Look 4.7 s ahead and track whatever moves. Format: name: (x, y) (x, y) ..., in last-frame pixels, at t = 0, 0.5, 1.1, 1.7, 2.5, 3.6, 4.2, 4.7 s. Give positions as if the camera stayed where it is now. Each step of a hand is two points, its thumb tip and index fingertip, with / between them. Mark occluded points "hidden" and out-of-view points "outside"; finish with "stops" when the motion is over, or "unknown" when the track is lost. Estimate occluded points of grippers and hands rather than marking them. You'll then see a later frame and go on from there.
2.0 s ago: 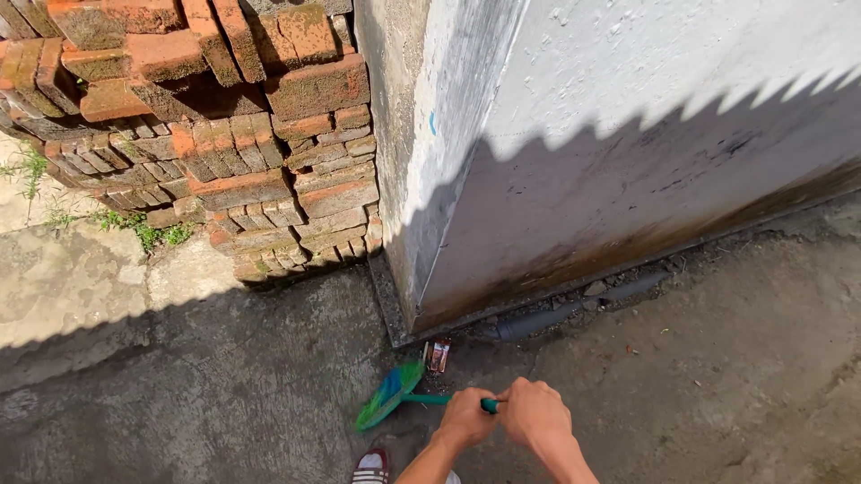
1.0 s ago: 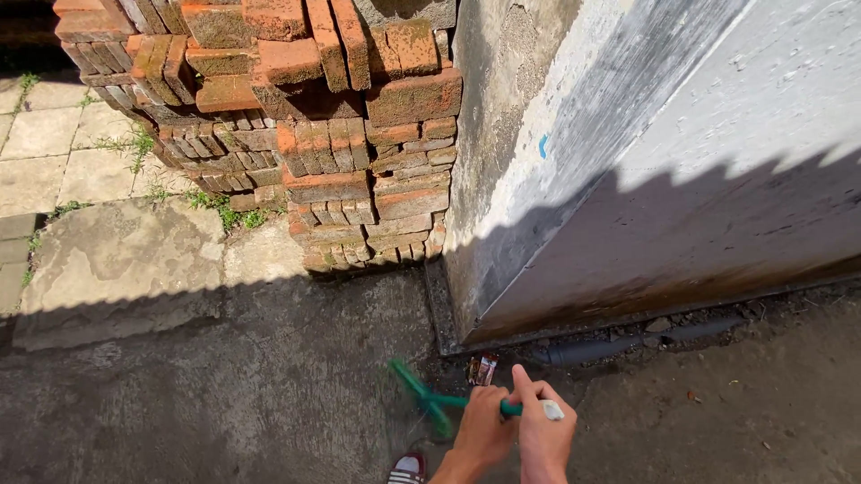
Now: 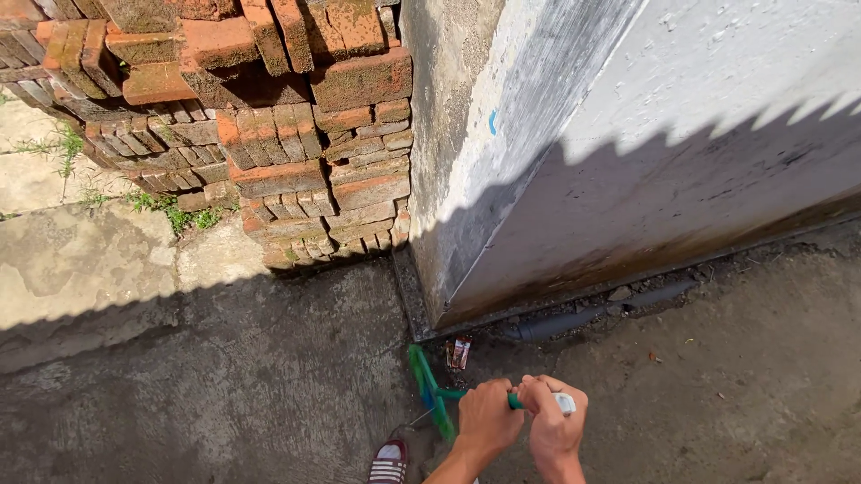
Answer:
green broom: (433, 393) (446, 378) (415, 381) (419, 389) (446, 375) (448, 380) (436, 411) (465, 390)
left hand: (518, 396)/(508, 401) (511, 410)/(497, 405) (472, 403)/(469, 397) (485, 405)/(476, 405) (506, 408)/(490, 408) (515, 409)/(500, 417) (519, 428)/(512, 431) (531, 440)/(519, 431)
right hand: (527, 377)/(530, 406) (489, 379)/(497, 408) (466, 382)/(464, 412) (485, 380)/(483, 412) (493, 389)/(490, 416) (501, 405)/(506, 428) (523, 414)/(530, 443) (514, 430)/(519, 443)

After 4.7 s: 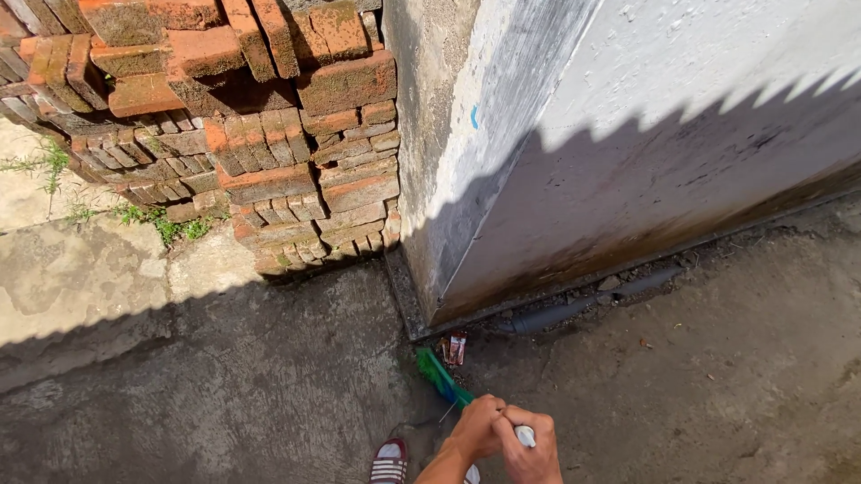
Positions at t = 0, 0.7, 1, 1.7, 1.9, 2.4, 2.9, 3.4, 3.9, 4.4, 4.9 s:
green broom: (447, 383) (521, 408) (507, 390) (478, 387) (442, 355) (471, 388) (474, 397) (450, 389) (534, 389) (471, 327) (480, 333)
small red and white wrapper: (455, 350) (455, 350) (455, 350) (455, 350) (479, 337) (462, 332) stops
left hand: (514, 428)/(502, 421) (547, 456)/(546, 447) (501, 425)/(492, 424) (479, 426)/(479, 422) (480, 404)/(487, 396) (461, 415)/(459, 414) (474, 441)/(475, 437) (478, 432)/(479, 429) (531, 409)/(524, 399) (485, 373)/(479, 366) (483, 386)/(483, 379)
right hand: (494, 417)/(500, 430) (549, 427)/(552, 453) (501, 407)/(505, 431) (475, 410)/(482, 426) (482, 393)/(481, 409) (449, 395)/(454, 416) (474, 419)/(472, 443) (489, 421)/(488, 449) (516, 379)/(522, 403) (459, 361)/(472, 370) (457, 372)/(472, 381)

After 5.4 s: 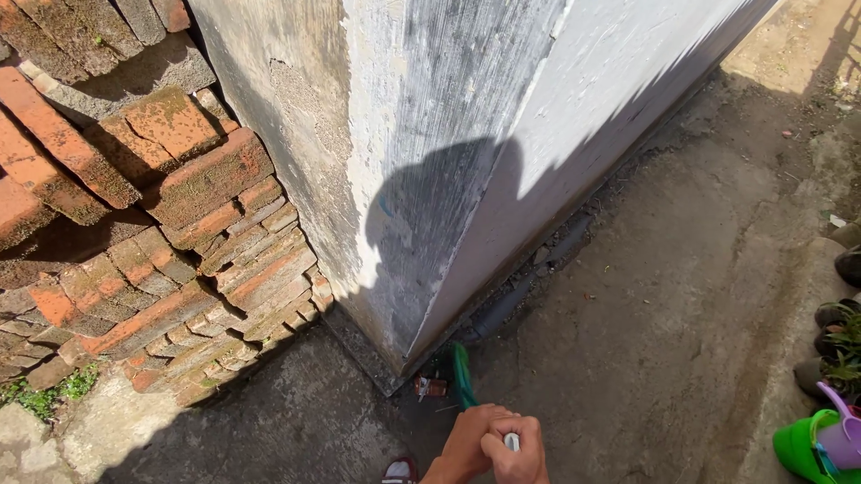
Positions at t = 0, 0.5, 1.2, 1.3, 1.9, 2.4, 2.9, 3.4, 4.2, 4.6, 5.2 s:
green broom: (464, 383) (467, 382) (471, 411) (460, 401) (448, 407) (450, 442) (546, 453) outside outside (633, 450) (614, 411)
left hand: (512, 437)/(508, 430) (515, 430)/(510, 423) (519, 457)/(521, 451) (525, 451)/(522, 450) (505, 444)/(503, 442) (484, 430)/(485, 423) (547, 477)/(540, 453) outside outside outside (619, 456)/(605, 453)
right hand: (488, 440)/(504, 448) (501, 433)/(518, 443) (514, 447)/(521, 465) (533, 442)/(540, 463) (510, 430)/(514, 449) (491, 401)/(496, 425) (591, 429)/(589, 463) outside outside outside (615, 452)/(632, 465)

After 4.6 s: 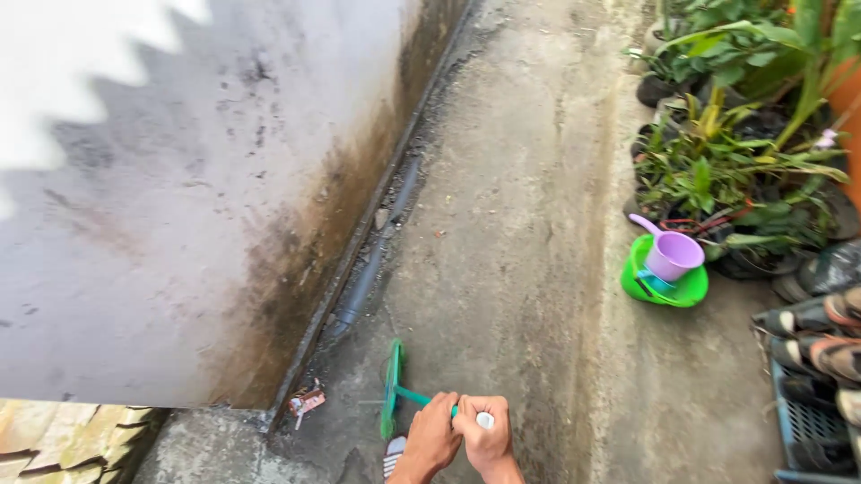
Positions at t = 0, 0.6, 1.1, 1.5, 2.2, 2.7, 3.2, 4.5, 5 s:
green broom: (398, 391) (388, 358) (296, 373) (264, 394) (336, 359) (535, 300) (604, 296) (392, 329) (381, 316)
left hand: (469, 418)/(461, 406) (409, 397)/(405, 397) (387, 349)/(380, 364) (362, 340)/(352, 347) (412, 331)/(409, 330) (565, 338)/(557, 337) (618, 345)/(611, 343) (467, 327)/(460, 331) (403, 346)/(398, 343)
right hand: (462, 422)/(477, 434) (381, 403)/(398, 407) (384, 324)/(396, 351) (331, 303)/(354, 329) (384, 294)/(406, 321) (538, 304)/(563, 326) (610, 340)/(632, 351) (459, 322)/(476, 333) (372, 342)/(389, 346)

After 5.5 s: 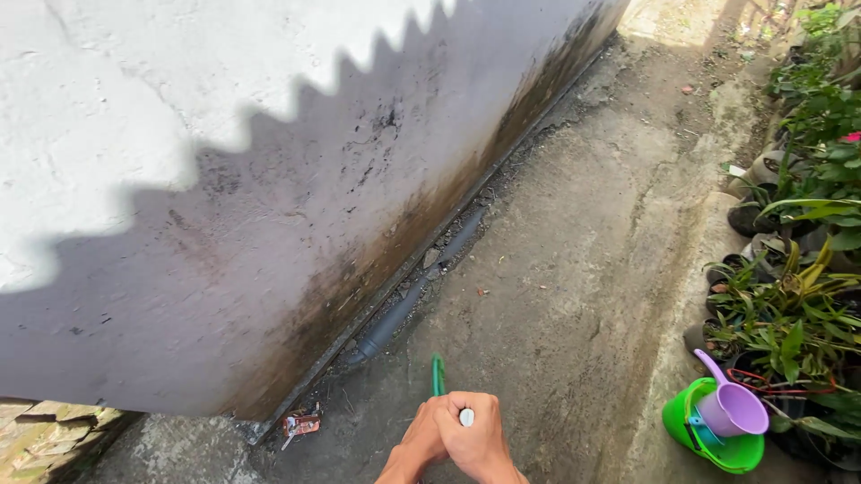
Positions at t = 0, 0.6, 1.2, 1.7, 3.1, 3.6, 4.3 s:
green broom: (439, 380) (569, 345) (464, 332) (432, 320) (313, 403) (344, 384) (339, 462)
left hand: (470, 422)/(463, 419) (571, 387)/(567, 380) (512, 347)/(507, 347) (453, 358)/(451, 360) (389, 389)/(380, 389) (372, 414)/(371, 412) (346, 419)/(344, 416)
right hand: (441, 407)/(462, 428) (561, 371)/(580, 385) (497, 334)/(516, 347) (441, 354)/(459, 357) (369, 365)/(396, 374) (349, 397)/(373, 402) (299, 401)/(328, 407)

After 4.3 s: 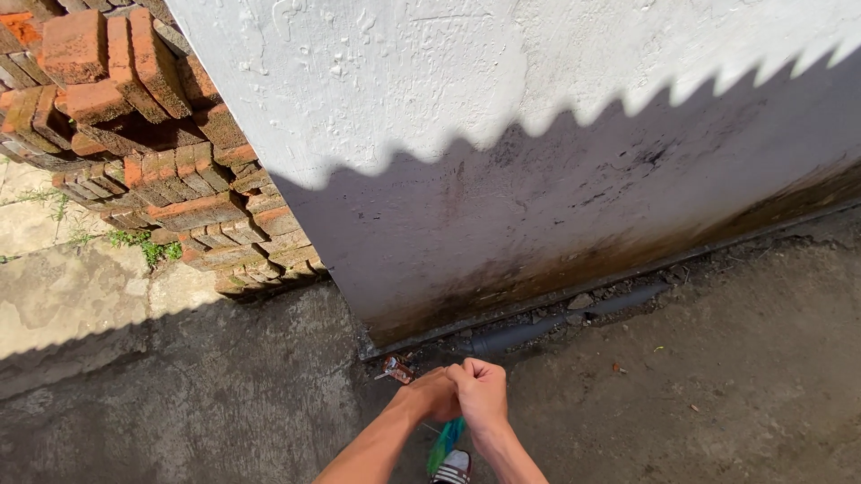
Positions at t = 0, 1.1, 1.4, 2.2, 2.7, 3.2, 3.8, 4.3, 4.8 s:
green broom: (449, 436) (418, 398) (401, 403) (448, 392) (391, 448) outside (249, 457) (222, 430) outside
left hand: (463, 404)/(462, 400) (481, 381)/(464, 372) (486, 367)/(477, 359) (514, 367)/(500, 357) (472, 415)/(471, 389) (386, 422)/(402, 390) (340, 422)/(367, 382) (307, 436)/(352, 388) outside
right hand: (452, 368)/(473, 391) (491, 305)/(501, 352) (493, 293)/(510, 339) (518, 283)/(533, 331) (502, 325)/(519, 390) (379, 347)/(398, 407) (382, 319)/(374, 385) (338, 336)/(319, 408) outside

